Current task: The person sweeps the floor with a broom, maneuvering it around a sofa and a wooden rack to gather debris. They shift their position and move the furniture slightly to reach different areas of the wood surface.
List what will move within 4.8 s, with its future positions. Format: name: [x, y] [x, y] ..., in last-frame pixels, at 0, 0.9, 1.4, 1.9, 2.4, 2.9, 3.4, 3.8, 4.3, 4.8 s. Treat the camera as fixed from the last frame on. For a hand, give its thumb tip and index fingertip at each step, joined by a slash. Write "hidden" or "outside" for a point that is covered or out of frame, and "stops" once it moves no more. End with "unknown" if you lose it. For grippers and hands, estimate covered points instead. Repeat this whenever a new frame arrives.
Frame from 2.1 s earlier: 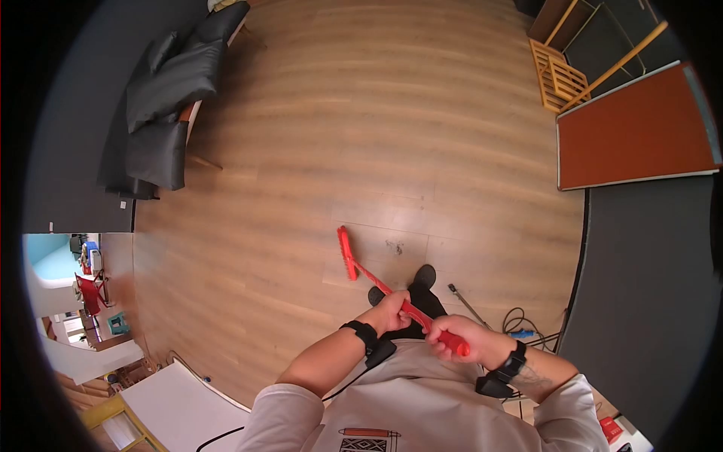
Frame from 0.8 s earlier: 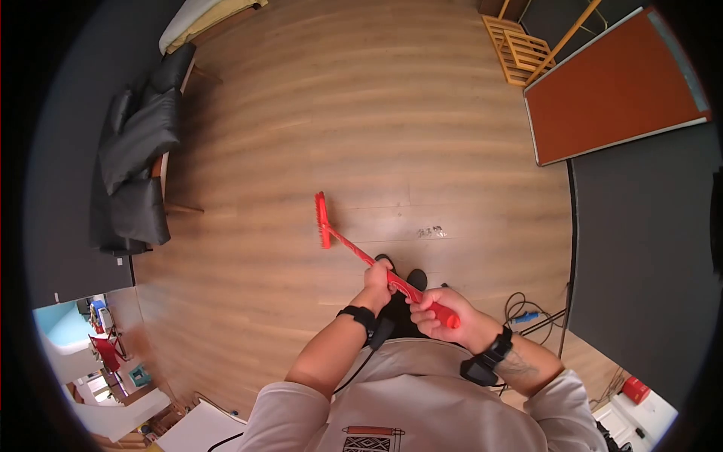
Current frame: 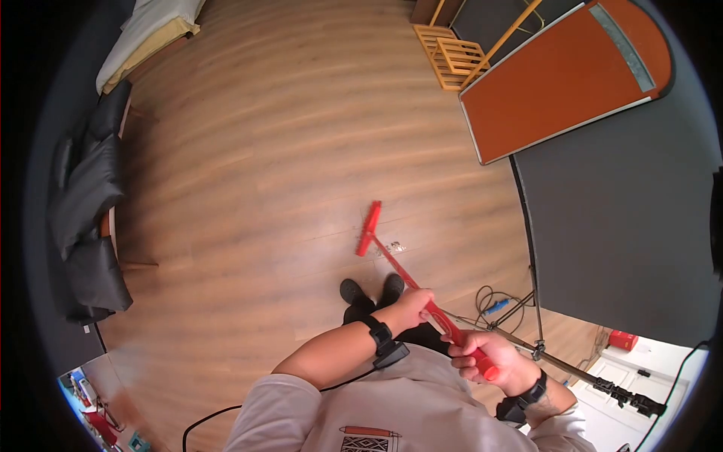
red broom: [404, 276] [441, 261] [455, 220] [501, 234] [506, 192] [476, 245] [423, 315] [406, 332] [409, 322] [490, 252]
left hand: [434, 295]/[428, 296] [460, 290]/[456, 291] [466, 246]/[463, 250] [506, 263]/[503, 264] [499, 228]/[503, 237] [467, 297]/[469, 303] [431, 370]/[436, 377] [400, 344]/[403, 351] [427, 311]/[426, 314] [497, 261]/[495, 260]
right hand: [467, 349]/[452, 339] [511, 324]/[509, 322] [503, 271]/[501, 271] [547, 291]/[544, 284] [503, 237]/[501, 244] [455, 267]/[455, 273] [400, 331]/[402, 332] [415, 346]/[420, 346] [467, 332]/[467, 334] [548, 263]/[544, 262]

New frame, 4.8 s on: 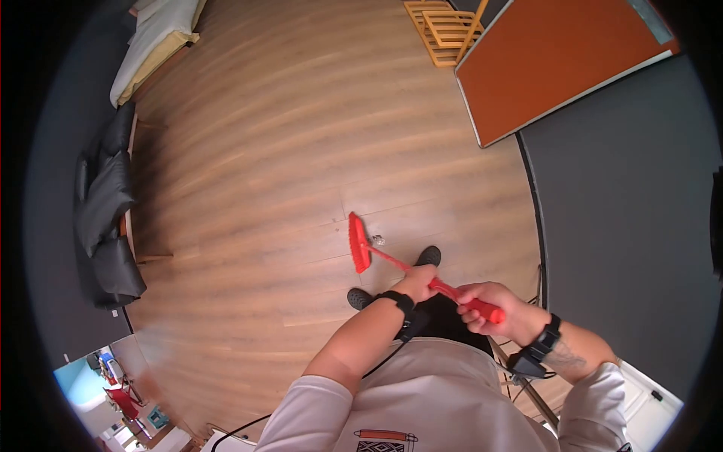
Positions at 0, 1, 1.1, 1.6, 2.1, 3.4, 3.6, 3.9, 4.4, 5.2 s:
red broom: [404, 268] [466, 205] [444, 198] [460, 195] [481, 165] [562, 207] [574, 204] [581, 204] [588, 174] [566, 170]
left hand: [437, 274]/[437, 272] [478, 228]/[474, 226] [457, 219]/[452, 218] [482, 232]/[484, 233] [491, 197]/[489, 198] [562, 227]/[560, 230] [572, 225]/[570, 226] [581, 223]/[578, 224] [589, 206]/[587, 204] [561, 205]/[559, 205]
right hand: [462, 300]/[461, 296] [549, 250]/[532, 240] [520, 239]/[507, 234] [530, 245]/[526, 250] [545, 224]/[535, 221] [614, 224]/[610, 222] [617, 225]/[616, 224] [621, 226]/[622, 228] [640, 207]/[634, 207] [617, 202]/[614, 199]

